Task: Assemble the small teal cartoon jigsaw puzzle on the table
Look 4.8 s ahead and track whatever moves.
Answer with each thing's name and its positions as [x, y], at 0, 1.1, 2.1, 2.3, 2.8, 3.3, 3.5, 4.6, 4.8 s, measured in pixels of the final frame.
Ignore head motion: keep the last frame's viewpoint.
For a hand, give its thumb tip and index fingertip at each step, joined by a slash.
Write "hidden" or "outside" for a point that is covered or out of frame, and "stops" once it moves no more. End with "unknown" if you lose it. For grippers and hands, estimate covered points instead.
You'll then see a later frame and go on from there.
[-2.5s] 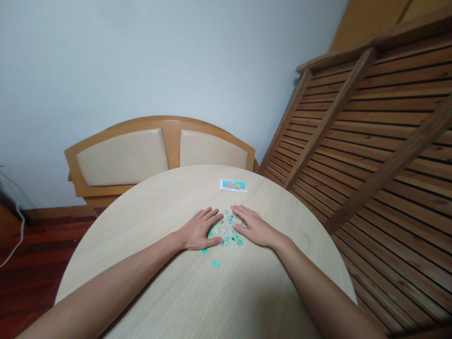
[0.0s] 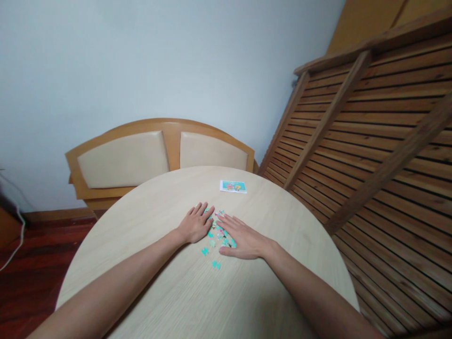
pile of teal jigsaw pieces: [220, 236] [212, 219] [225, 206] [225, 204] stops
left hand: [212, 219]/[213, 209] [204, 205]/[205, 200] [224, 200]/[222, 195] [221, 204]/[219, 195] [226, 211]/[222, 197] [216, 220]/[220, 213] [218, 220]/[222, 213] [221, 226]/[230, 220] [220, 227]/[230, 220]
right hand: [219, 254]/[216, 222] [207, 234]/[208, 211] [216, 219]/[219, 197] [223, 220]/[225, 198] [231, 213]/[237, 201] [234, 217]/[229, 211] [234, 219]/[229, 211] [232, 238]/[225, 234] [232, 229]/[225, 224]

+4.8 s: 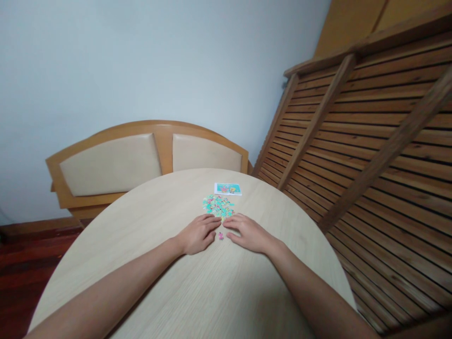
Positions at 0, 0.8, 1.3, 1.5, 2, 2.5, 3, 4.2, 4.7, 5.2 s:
pink and white jigsaw piece: hidden hidden hidden hidden hidden [235, 195] [243, 223] [227, 235] stops
left hand: [215, 233]/[225, 225] [222, 240]/[225, 239] [216, 227]/[216, 218] [218, 229]/[220, 214] [220, 234]/[226, 226] [217, 240]/[223, 240] [217, 244]/[223, 245] [217, 250]/[226, 249] stops
right hand: [227, 235]/[220, 229] [237, 223]/[232, 212] [232, 224]/[228, 216] [230, 223]/[226, 211] [226, 205]/[224, 194] [237, 202]/[233, 195] [249, 226]/[240, 224] [231, 236]/[226, 234] stops

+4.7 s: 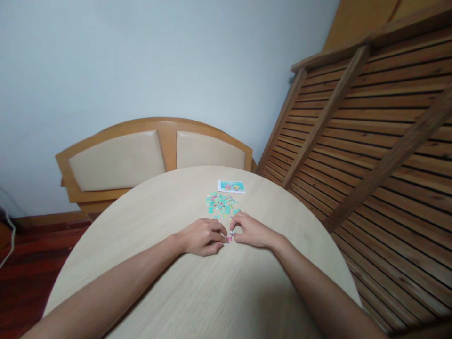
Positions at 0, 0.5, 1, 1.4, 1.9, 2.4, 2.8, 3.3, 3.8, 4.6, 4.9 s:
yellow and teal jigsaw piece: hidden hidden hidden hidden [232, 219] [232, 219] [234, 228] [236, 237] stops
left hand: [220, 246]/[229, 245] [220, 246]/[228, 245] [220, 247]/[228, 245] [221, 247]/[227, 245] [221, 247]/[231, 245] [223, 248]/[229, 242] [222, 242]/[230, 239] [221, 241]/[230, 239] [220, 239]/[228, 238] [216, 225]/[223, 224] [216, 226]/[223, 225]
right hand: [234, 237]/[231, 232] [234, 233]/[230, 232] [234, 231]/[230, 233] [233, 232]/[231, 234] [239, 225]/[236, 225] [233, 223]/[230, 220] [241, 230]/[233, 230] [240, 237]/[232, 238] [236, 218]/[232, 212] [217, 194]/[213, 193] [216, 196]/[214, 196]

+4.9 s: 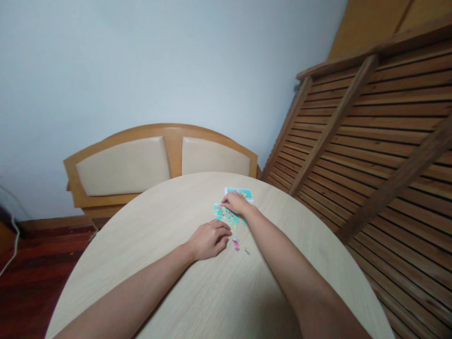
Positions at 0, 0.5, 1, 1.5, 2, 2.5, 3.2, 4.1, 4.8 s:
pink and teal jigsaw piece: [223, 203] [228, 209] [245, 229] [234, 234] [233, 238] [231, 242] stops
left hand: [226, 239]/[233, 238] [225, 237]/[232, 236] [230, 240]/[236, 241] [236, 235]/[235, 240] [233, 233]/[233, 236] [231, 236]/[233, 240] [230, 239]/[231, 242] [226, 239]/[231, 236] [228, 240]/[226, 223]
right hand: [223, 205]/[221, 204] [227, 209]/[227, 210] [246, 231]/[243, 227] [236, 236]/[232, 232] [238, 243]/[236, 241] [236, 251]/[231, 245] [236, 254]/[232, 250] [232, 214]/[230, 215] [218, 207]/[225, 202]

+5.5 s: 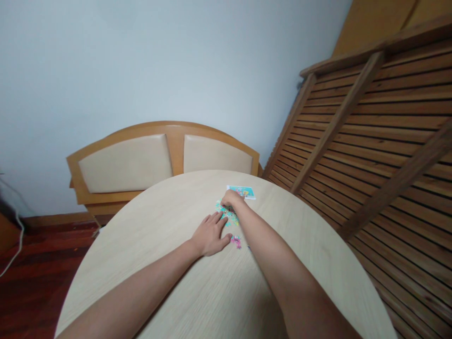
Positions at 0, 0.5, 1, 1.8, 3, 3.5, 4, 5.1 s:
bright pink jigsaw piece: [223, 204] [230, 206] [241, 235] [238, 241] [238, 245] stops
left hand: [231, 236]/[229, 220] [230, 234]/[231, 222] [240, 234]/[238, 235] [240, 243]/[236, 243] [231, 243]/[229, 247] [229, 237]/[226, 240] [226, 229]/[226, 214] [220, 210]/[224, 210]
right hand: [225, 207]/[226, 201] [231, 208]/[228, 205] [241, 233]/[241, 231] [237, 238]/[239, 229] [241, 249]/[238, 248] [242, 249]/[236, 249] [242, 251]/[237, 250] [244, 254]/[238, 250]

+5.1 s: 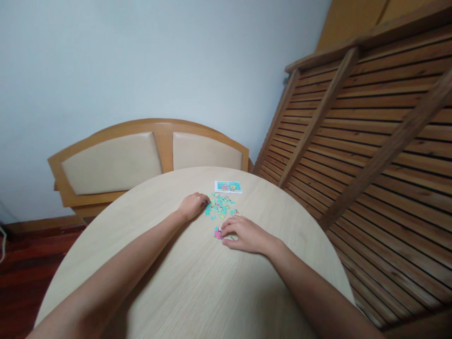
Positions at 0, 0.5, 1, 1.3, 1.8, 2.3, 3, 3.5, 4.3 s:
yellow and teal jigsaw piece: [232, 238] [232, 238] [232, 238] [232, 238] [232, 238] [232, 238] [231, 237] [224, 234] hidden
teal jigsaw piece: [209, 202] [212, 208] [216, 230] stops
left hand: [205, 204]/[209, 204] [206, 210]/[211, 210] [214, 228]/[216, 232] [216, 230]/[220, 229] [218, 230]/[221, 229] [217, 230]/[220, 229] [216, 239]/[220, 232] [219, 233]/[221, 232] [220, 242]/[220, 243]
right hand: [224, 242]/[219, 240] [225, 246]/[218, 241] [225, 252]/[220, 248] [225, 251]/[219, 248] [225, 251]/[219, 247] [232, 236]/[228, 234] [233, 239]/[228, 238] [226, 233]/[222, 234] [222, 250]/[219, 245]

